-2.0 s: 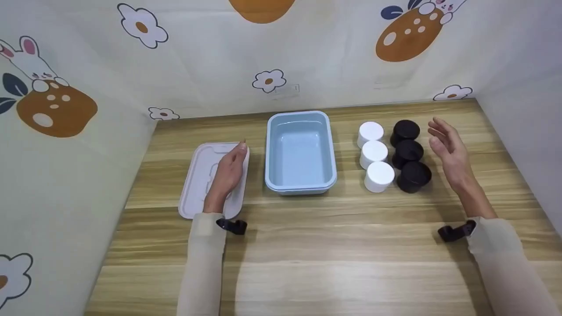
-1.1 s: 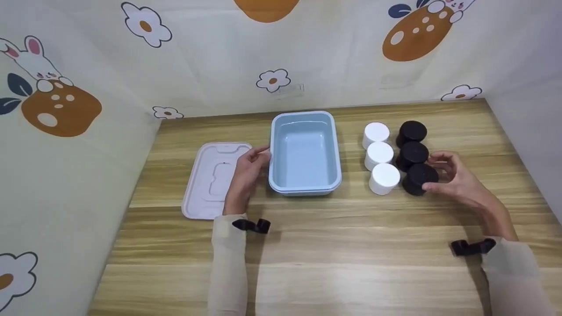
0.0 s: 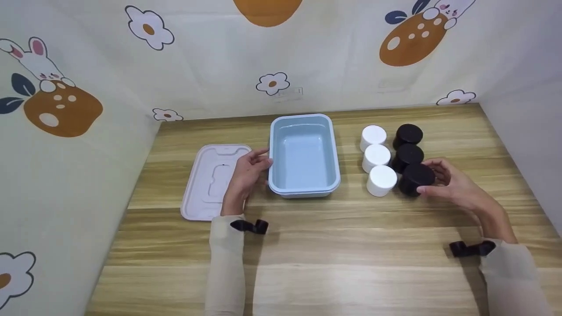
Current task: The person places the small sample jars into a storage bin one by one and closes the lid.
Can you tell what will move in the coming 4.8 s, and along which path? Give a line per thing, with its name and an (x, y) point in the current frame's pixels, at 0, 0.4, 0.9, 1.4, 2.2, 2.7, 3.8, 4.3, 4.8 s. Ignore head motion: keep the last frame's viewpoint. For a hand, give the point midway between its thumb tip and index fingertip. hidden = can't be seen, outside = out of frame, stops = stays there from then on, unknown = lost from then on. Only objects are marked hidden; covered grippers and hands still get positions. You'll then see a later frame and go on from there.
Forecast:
black sample jar: (416, 179) (415, 173) (400, 161) (364, 149) (315, 131) (308, 121) (294, 127) (292, 133) (292, 140)
right hand: (417, 180) (417, 173) (402, 161) (362, 149) (309, 132) (303, 120) (291, 128) (290, 133) (291, 140)

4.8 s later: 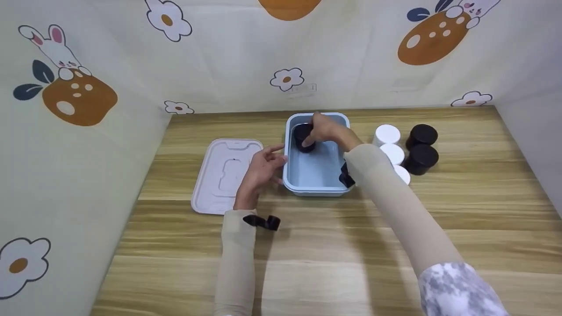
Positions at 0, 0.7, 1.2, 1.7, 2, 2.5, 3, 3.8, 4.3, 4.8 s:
right hand: (303, 137) (310, 136) (314, 140) (332, 150) (355, 149) (395, 144) (429, 143) (424, 158) stops

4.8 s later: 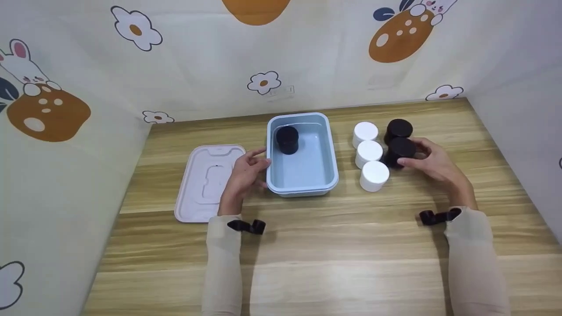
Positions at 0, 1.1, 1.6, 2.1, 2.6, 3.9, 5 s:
black sample jar: (400, 153) (386, 136) (366, 142) (349, 144) (317, 131) (294, 152) (288, 158)
right hand: (399, 152) (384, 137) (364, 144) (347, 145) (316, 134) (291, 154) (295, 157)

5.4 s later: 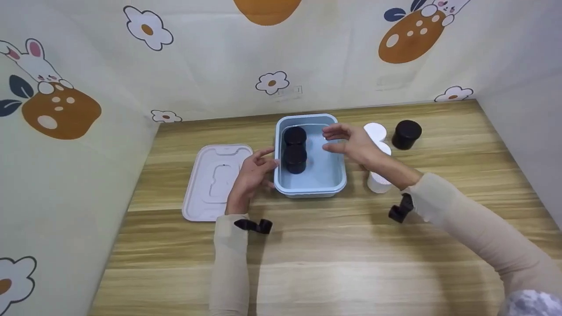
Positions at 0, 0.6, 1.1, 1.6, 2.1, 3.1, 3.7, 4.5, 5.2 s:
black sample jar: (406, 134) (406, 134) (406, 134) (406, 134) (406, 134) (411, 132) (406, 119) (358, 137) (320, 156)
right hand: (320, 142) (373, 120) (405, 119) (413, 124) (408, 131) (410, 128) (404, 116) (356, 138) (316, 157)

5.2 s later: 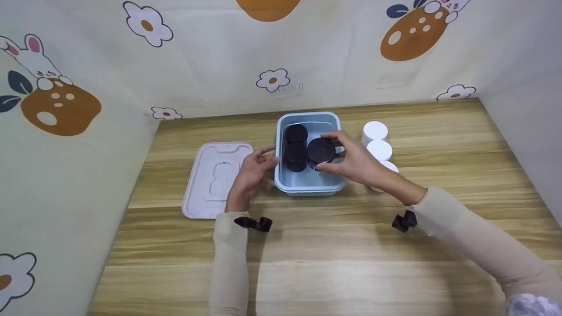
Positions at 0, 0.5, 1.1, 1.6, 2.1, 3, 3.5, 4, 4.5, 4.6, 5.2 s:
black sample jar: (321, 154) (310, 165) (299, 175) stops
white sample jar: (385, 174) (385, 174) (385, 174) (385, 174) (385, 174) (385, 174) (383, 176) (383, 177) (379, 172) (379, 170) (364, 141)
right hand: (316, 155) (307, 165) (298, 178) (301, 172) (355, 148) (387, 170) (382, 177) (380, 178) (378, 171) (377, 168) (359, 138)

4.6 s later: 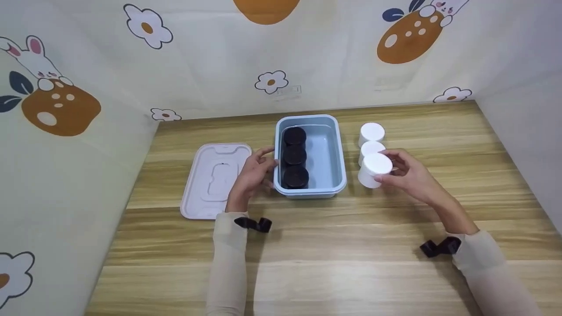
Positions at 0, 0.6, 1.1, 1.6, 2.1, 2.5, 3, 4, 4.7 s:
white sample jar: (375, 170) (360, 142) (336, 131) (324, 130) (317, 130) (314, 134) (315, 136) (322, 139) (322, 139)
right hand: (373, 169) (356, 139) (333, 131) (319, 129) (314, 131) (312, 136) (319, 138) (367, 142) (369, 154)

